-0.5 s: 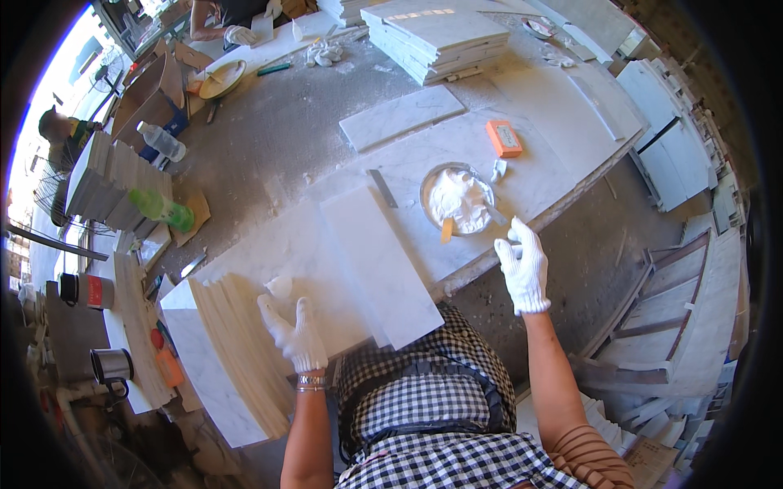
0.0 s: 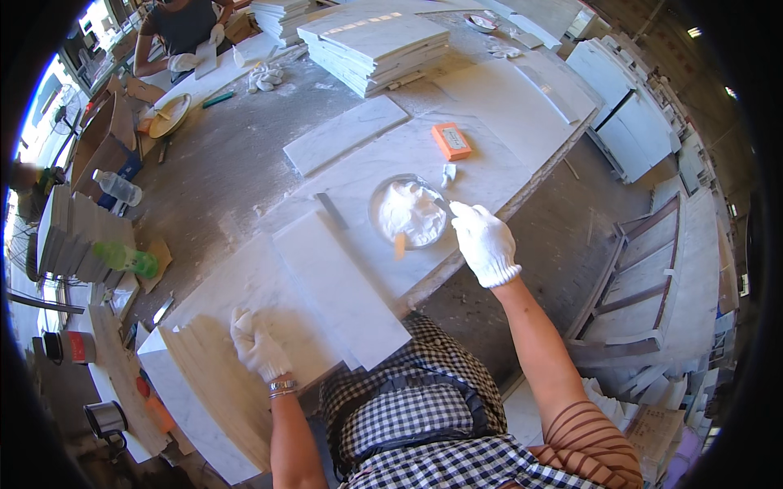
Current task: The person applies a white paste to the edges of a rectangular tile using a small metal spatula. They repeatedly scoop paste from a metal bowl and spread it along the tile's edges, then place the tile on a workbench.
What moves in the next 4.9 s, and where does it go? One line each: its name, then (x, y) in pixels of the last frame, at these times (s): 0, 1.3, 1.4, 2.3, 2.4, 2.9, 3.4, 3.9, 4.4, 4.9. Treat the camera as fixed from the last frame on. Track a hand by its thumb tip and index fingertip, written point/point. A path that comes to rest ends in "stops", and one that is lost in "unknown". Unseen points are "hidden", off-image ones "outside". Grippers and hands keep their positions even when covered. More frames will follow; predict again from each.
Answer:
small metal spatula: (442, 200) (444, 268) (433, 292) (410, 340) (409, 341) (402, 351) (401, 352) (401, 354) (413, 341) (413, 340)
small white plastic glue bottle: (243, 318) (271, 334) (289, 345) hidden hidden hidden hidden hidden hidden hidden
left hand: (257, 317)/(239, 308) (282, 336)/(276, 328) (303, 354)/(299, 345) (368, 387)/(351, 367) (374, 387)/(356, 369) (380, 384)/(364, 374) (379, 383)/(365, 371) (381, 380)/(365, 371) (385, 376)/(366, 370) (385, 373)/(367, 372)
right hand: (455, 223)/(456, 208) (461, 281)/(456, 268) (453, 303)/(448, 290) (426, 360)/(422, 340) (424, 364)/(420, 344) (421, 375)/(414, 358) (419, 377)/(412, 360) (420, 378)/(414, 360) (426, 369)/(423, 350) (426, 368)/(424, 349)

